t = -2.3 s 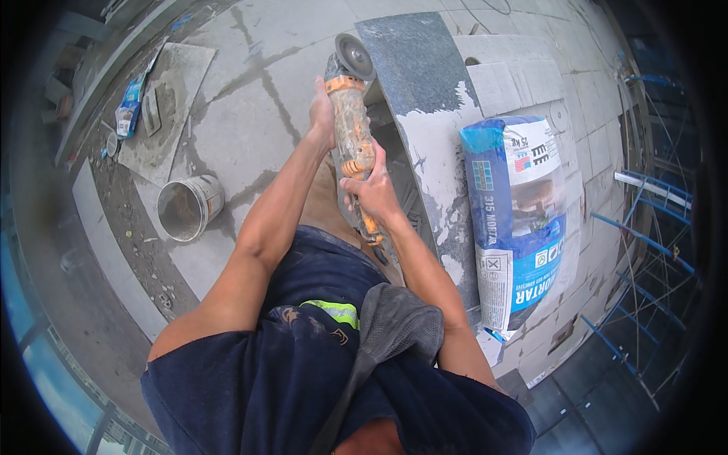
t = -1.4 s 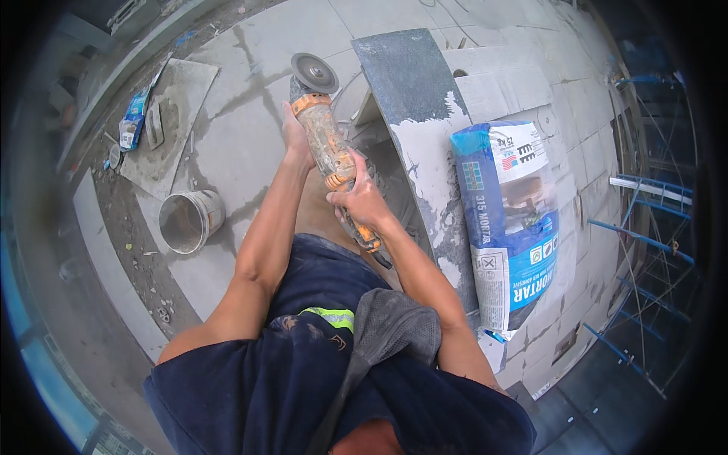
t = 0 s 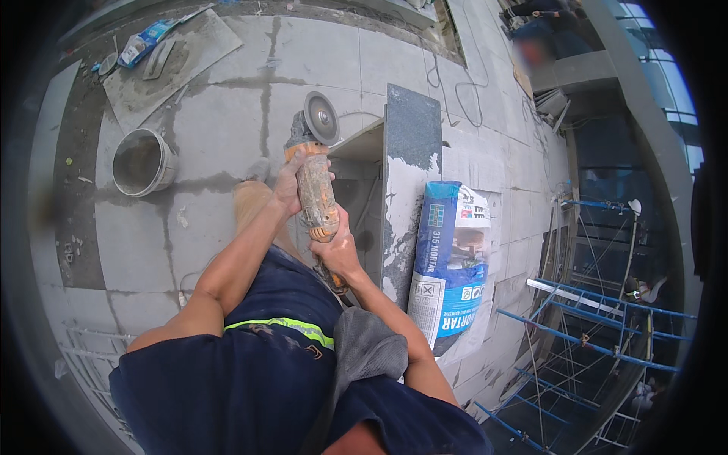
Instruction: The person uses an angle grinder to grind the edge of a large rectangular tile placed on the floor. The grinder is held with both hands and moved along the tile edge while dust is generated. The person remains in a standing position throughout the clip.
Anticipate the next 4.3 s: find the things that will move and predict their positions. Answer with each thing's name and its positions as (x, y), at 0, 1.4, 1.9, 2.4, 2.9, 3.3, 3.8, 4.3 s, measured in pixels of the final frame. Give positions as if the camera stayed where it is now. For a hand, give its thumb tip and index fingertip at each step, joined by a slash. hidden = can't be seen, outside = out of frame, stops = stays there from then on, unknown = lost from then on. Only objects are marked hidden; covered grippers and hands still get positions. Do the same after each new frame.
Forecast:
orange angle grinder: (316, 188) (344, 159) (351, 158) stops
left hand: (298, 144)/(321, 155) (332, 106)/(358, 131) (344, 108)/(363, 135) stops
right hand: (312, 242)/(332, 203) (327, 203)/(356, 179) (332, 193)/(358, 177) (334, 187)/(361, 174) (335, 187)/(360, 173) (335, 185)/(360, 172) (330, 183)/(355, 173) (328, 184)/(354, 173)

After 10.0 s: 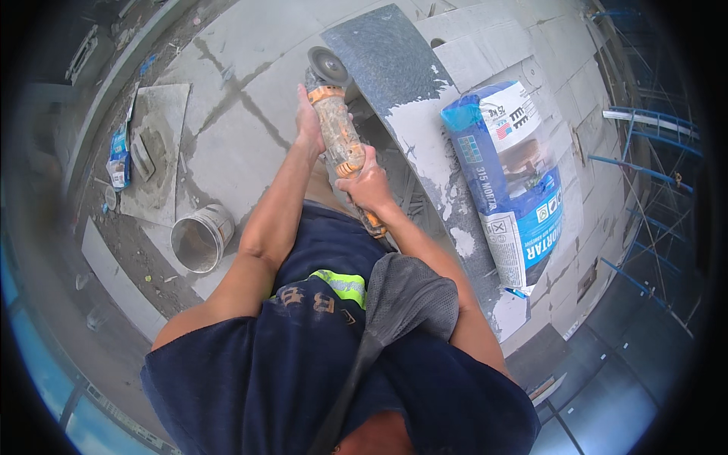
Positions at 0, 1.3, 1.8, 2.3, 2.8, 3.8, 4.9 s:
right hand: (340, 180)/(358, 149) (341, 196)/(360, 162) (342, 193)/(359, 161) (337, 182)/(356, 147) (339, 185)/(358, 145) (343, 191)/(361, 152) (343, 193)/(361, 152)

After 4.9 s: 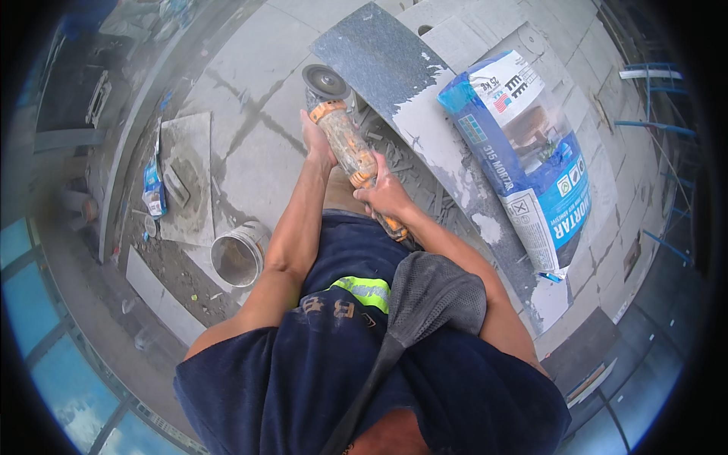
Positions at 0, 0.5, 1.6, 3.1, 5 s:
orange angle grinder: (346, 144) (353, 154) (346, 134) (353, 144) (361, 157)
left hand: (300, 112)/(342, 106) (306, 120)/(348, 115) (300, 104)/(340, 98) (307, 114)/(349, 108) (314, 123)/(357, 116)
right hand: (358, 194)/(372, 152) (364, 204)/(377, 164) (355, 182)/(367, 144) (364, 194)/(376, 153) (371, 208)/(384, 167)

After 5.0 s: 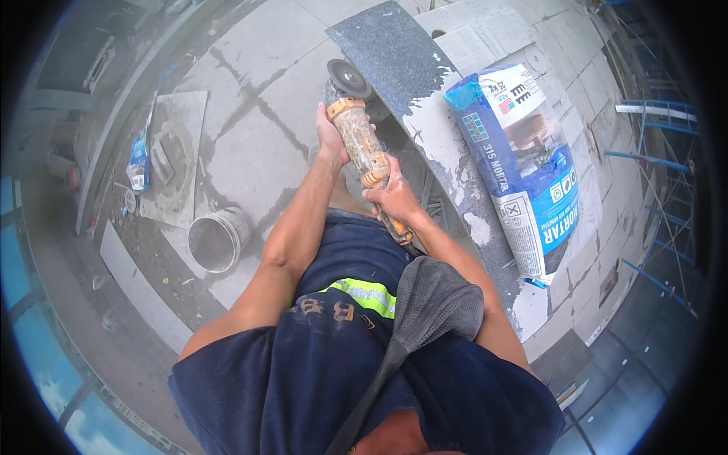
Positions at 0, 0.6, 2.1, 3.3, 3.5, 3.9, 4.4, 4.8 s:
orange angle grinder: (361, 142) (364, 141) (358, 129) (352, 115) (351, 113) (355, 127) (360, 138) (357, 131)
left hand: (319, 103)/(362, 103) (326, 109)/(367, 113) (325, 98)/(359, 105) (320, 84)/(354, 93) (319, 80)/(354, 90) (322, 94)/(356, 100) (329, 104)/(362, 112) (326, 98)/(361, 106)
right hand: (366, 192)/(382, 154) (368, 191)/(385, 152) (359, 179)/(377, 142) (352, 162)/(369, 127) (352, 159)/(368, 123) (357, 174)/(374, 138) (363, 189)/(380, 151) (361, 179)/(378, 142)

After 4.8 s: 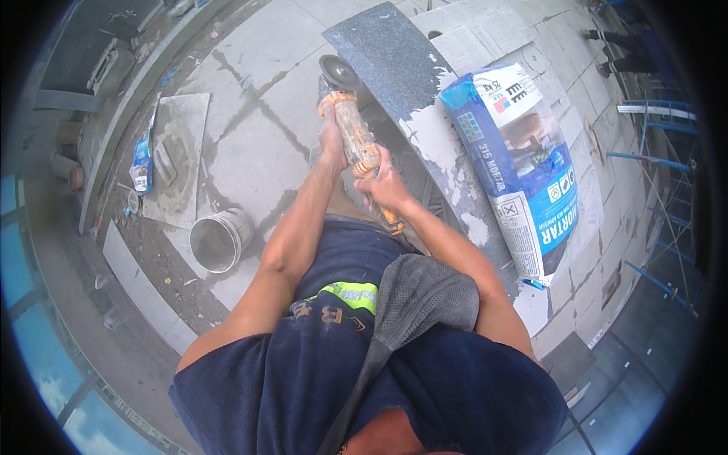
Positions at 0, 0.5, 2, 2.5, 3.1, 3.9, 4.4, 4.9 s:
orange angle grinder: (353, 135) (349, 126) (362, 144) (353, 127) (354, 131) (363, 148) (357, 135) (354, 127)
left hand: (322, 103)/(357, 110) (318, 95)/(354, 103) (333, 112)/(361, 119) (329, 96)/(351, 103) (331, 101)/(353, 107) (335, 116)/(363, 122) (332, 103)/(355, 110) (329, 95)/(354, 103)
right hand: (357, 183)/(373, 146) (354, 173)/(369, 136) (365, 193)/(380, 156) (355, 173)/(370, 137) (357, 180)/(373, 143) (366, 198)/(382, 160) (359, 184)/(376, 147) (356, 174)/(372, 136)

